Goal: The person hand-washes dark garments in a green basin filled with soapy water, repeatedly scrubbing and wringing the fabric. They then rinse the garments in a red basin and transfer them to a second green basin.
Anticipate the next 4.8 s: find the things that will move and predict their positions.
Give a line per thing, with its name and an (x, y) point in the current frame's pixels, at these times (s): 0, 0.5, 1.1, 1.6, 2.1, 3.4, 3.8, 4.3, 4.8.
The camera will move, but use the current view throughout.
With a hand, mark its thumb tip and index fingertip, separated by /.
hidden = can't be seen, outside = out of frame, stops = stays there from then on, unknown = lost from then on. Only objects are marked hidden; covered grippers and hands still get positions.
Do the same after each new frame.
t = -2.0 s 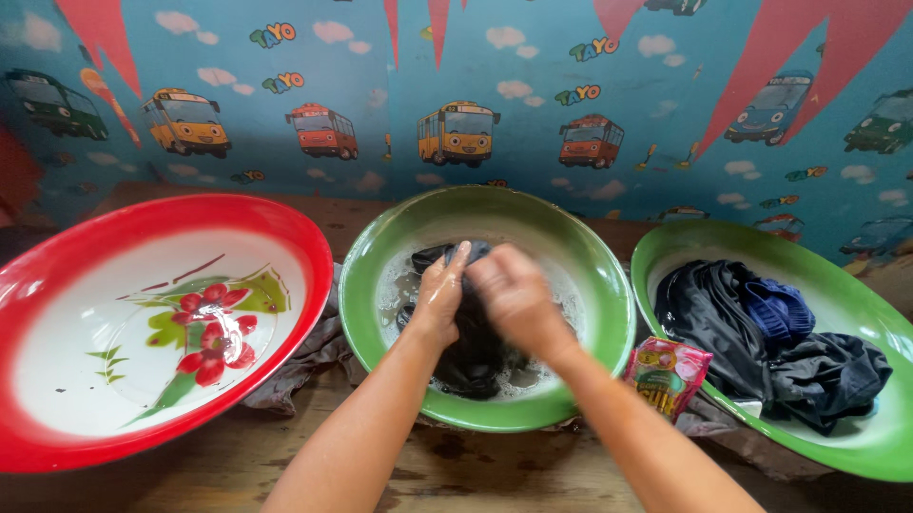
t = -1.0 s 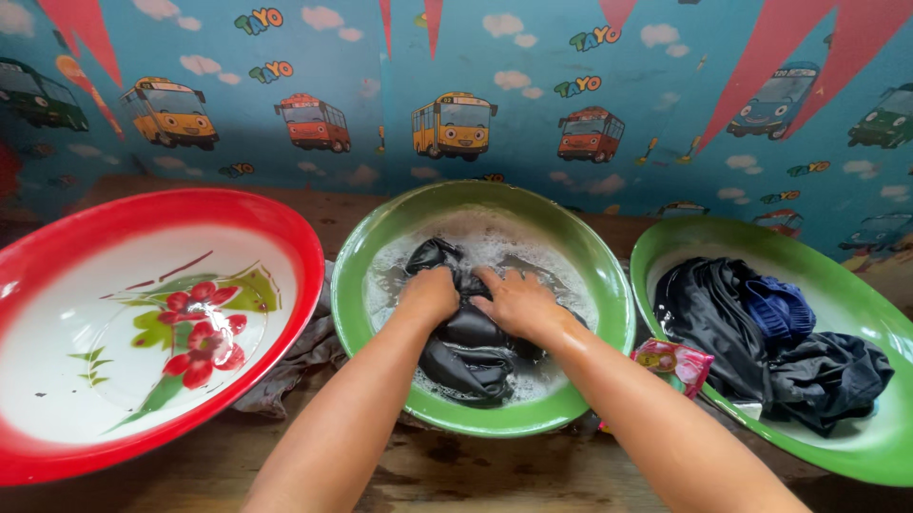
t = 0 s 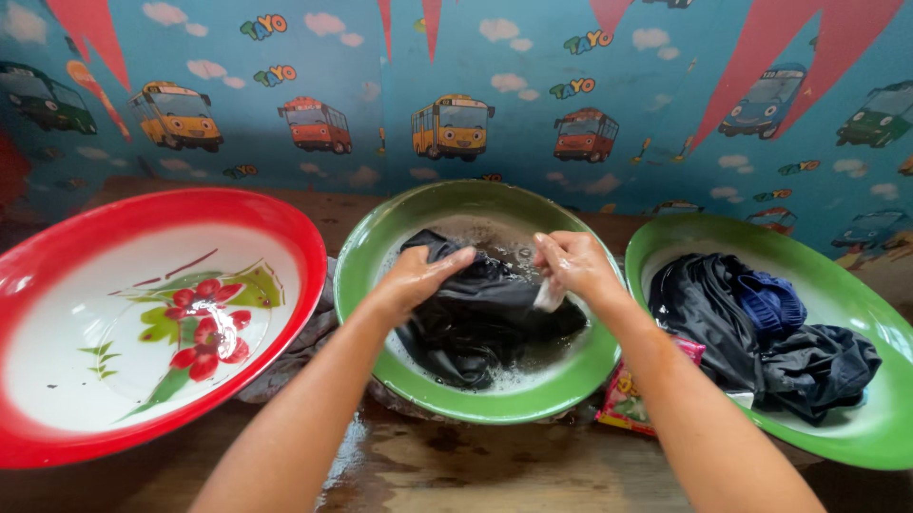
wet black garment: (478, 313) (462, 288) (457, 309) (468, 316) (468, 320) (474, 283) (473, 301) stops
left hand: (468, 255)/(459, 261) (514, 316)/(512, 296) (490, 286)/(475, 274) (487, 262)/(499, 274) (525, 272)/(503, 268) (370, 177)/(383, 185) (439, 219)/(422, 226) (437, 325)/(445, 275) (436, 288)/(420, 257)
right hand: (540, 237)/(539, 260) (528, 291)/(526, 294) (511, 291)/(510, 287) (492, 236)/(498, 257) (517, 224)/(523, 246) (574, 252)/(561, 225) (556, 307)/(534, 297) (566, 296)/(566, 279) (562, 280)/(569, 284)

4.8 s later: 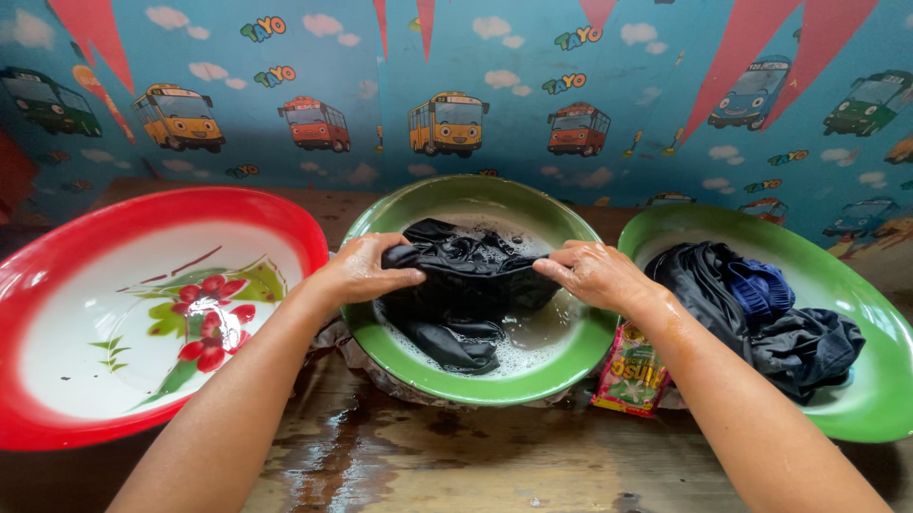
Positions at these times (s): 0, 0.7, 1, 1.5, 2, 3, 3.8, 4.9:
wet black garment: (464, 289) (457, 288) (446, 289) (465, 277) (456, 314) (459, 320) (444, 303) (456, 297)
left hand: (420, 278)/(405, 250) (411, 248)/(395, 259) (410, 241)/(400, 244) (444, 254)/(443, 224) (456, 287)/(456, 264) (422, 215)/(468, 227) (457, 240)/(473, 256) (483, 255)/(482, 250)
right hand: (542, 268)/(550, 272) (558, 226)/(546, 228) (506, 325)/(493, 273) (544, 189)/(531, 186) (490, 272)/(470, 250) (444, 255)/(457, 221) (444, 233)/(461, 251) (440, 252)/(449, 220)

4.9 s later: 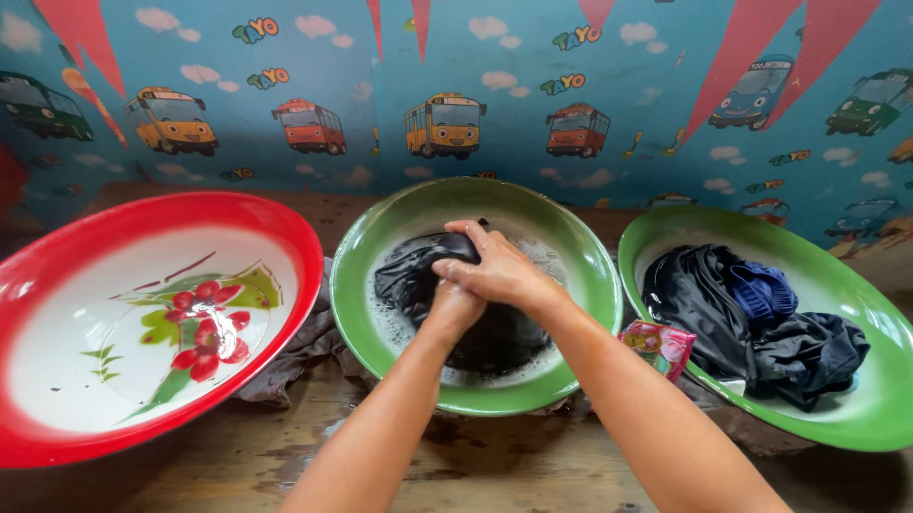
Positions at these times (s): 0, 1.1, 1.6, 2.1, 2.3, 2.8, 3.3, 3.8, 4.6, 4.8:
wet black garment: (464, 306) (513, 316) (493, 325) (507, 318) (481, 334) (498, 319) (504, 325) (504, 309) (512, 309) (517, 297)
left hand: (490, 263)/(489, 258) (498, 248)/(520, 251) (454, 254)/(475, 261) (505, 278)/(510, 261) (430, 230)/(468, 239) (464, 244)/(483, 255) (493, 337)/(474, 264) (527, 303)/(479, 213) (531, 270)/(524, 196) (559, 223)/(553, 160)
right hand: (448, 261)/(457, 228) (475, 247)/(468, 221) (465, 243)/(475, 253) (467, 238)/(465, 221) (451, 275)/(455, 267) (468, 247)/(482, 244) (500, 302)/(489, 265) (496, 218)/(483, 209) (564, 291)/(551, 231) (530, 262)/(520, 227)

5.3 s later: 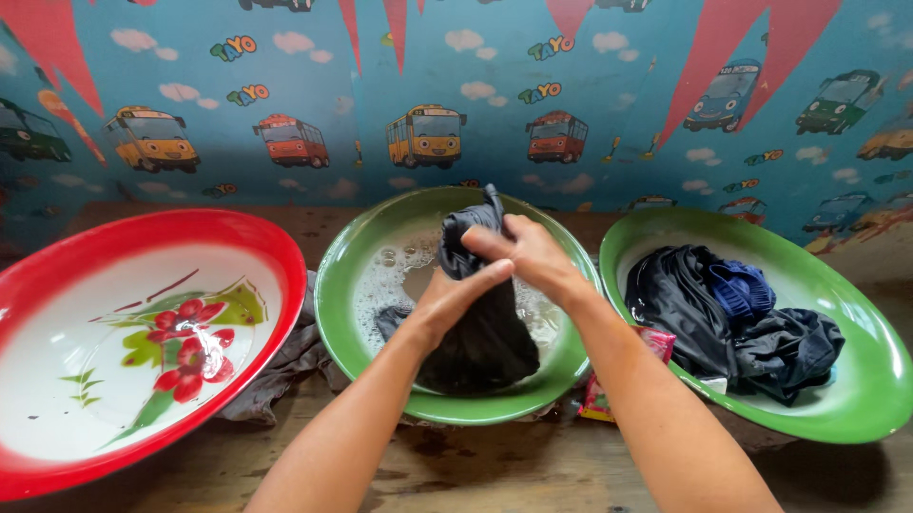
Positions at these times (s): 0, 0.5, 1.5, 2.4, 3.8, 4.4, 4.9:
wet black garment: (478, 313) (477, 329) (472, 283) (461, 237) (489, 204) (646, 147) (699, 265)
left hand: (502, 270)/(489, 249) (514, 279)/(521, 308) (497, 246)/(494, 240) (527, 292)/(514, 273) (454, 239)/(472, 236) (602, 183)/(597, 214) (704, 223)/(666, 231)
right hand: (482, 227)/(490, 229) (468, 245)/(485, 239) (471, 290)/(468, 272) (467, 226)/(478, 202) (485, 226)/(499, 211) (641, 151)/(646, 145) (676, 259)/(735, 241)

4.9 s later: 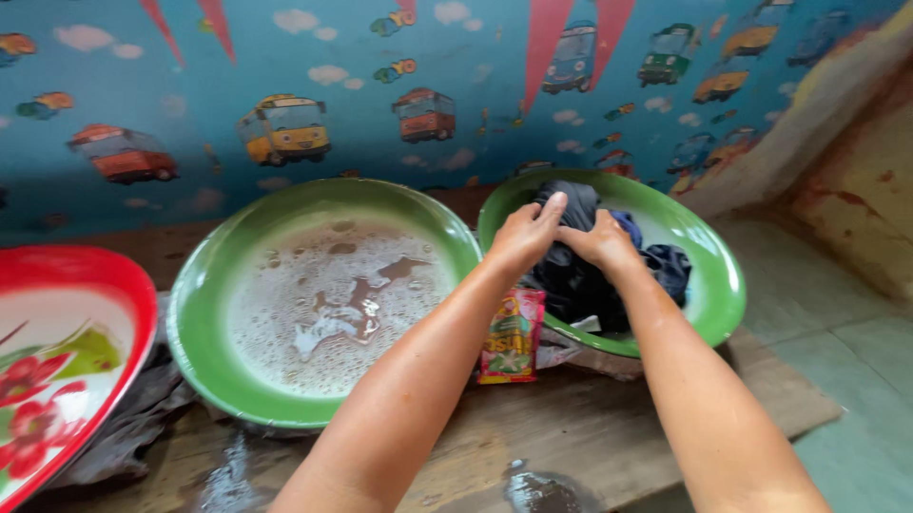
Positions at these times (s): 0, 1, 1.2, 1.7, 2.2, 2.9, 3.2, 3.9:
wet black garment: (571, 235) (530, 243) (530, 243) (530, 243) (530, 243) hidden hidden hidden
red and white floral basin: (57, 370) (57, 370) (57, 370) (6, 369) outside (510, 142) (549, 167) (552, 173)
left hand: (563, 195)/(540, 207) (133, 336)/(141, 314) (147, 361)/(132, 325) (147, 419)/(168, 412) (40, 404)/(86, 371) (460, 207)/(458, 192) (496, 211)/(486, 196) (482, 184)/(462, 187)
right hand: (552, 232)/(602, 209) (154, 322)/(138, 324) (169, 324)/(159, 313) (126, 340)/(134, 325) (139, 305)/(137, 287) (610, 175)/(617, 164) (638, 197)/(646, 191) (654, 201)/(682, 182)

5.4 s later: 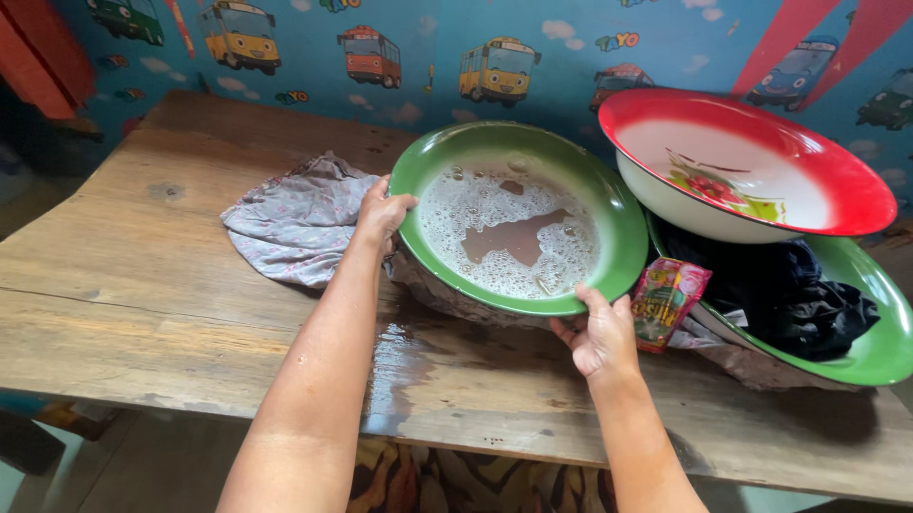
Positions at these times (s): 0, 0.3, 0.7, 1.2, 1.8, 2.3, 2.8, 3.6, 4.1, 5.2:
green enamel basin with soapy water: (516, 218) (507, 220) (473, 201) (344, 169) (225, 173) (225, 178) (196, 176) (234, 188) stops
pink detergent sachet: (665, 302) (665, 302) (665, 302) (665, 302) (665, 302) (665, 302) (665, 302) (665, 302) (665, 302) (472, 204)
left hand: (414, 201)/(404, 177) (403, 202)/(401, 178) (367, 190)/(364, 166) (231, 185)/(220, 157) (113, 221)/(92, 196) (115, 233)/(105, 220) (158, 184)/(110, 157) (521, 180)/(523, 171) (651, 180)/(626, 202) (445, 209)/(441, 206)
right hand: (580, 290)/(594, 282) (572, 287)/(586, 273) (550, 264)/(563, 249) (448, 211)/(455, 196) (349, 193)/(354, 180) (341, 187)/(347, 176) (302, 211)/(317, 192) (619, 147)/(630, 120) (825, 234)/(856, 225) (480, 161)/(483, 169)

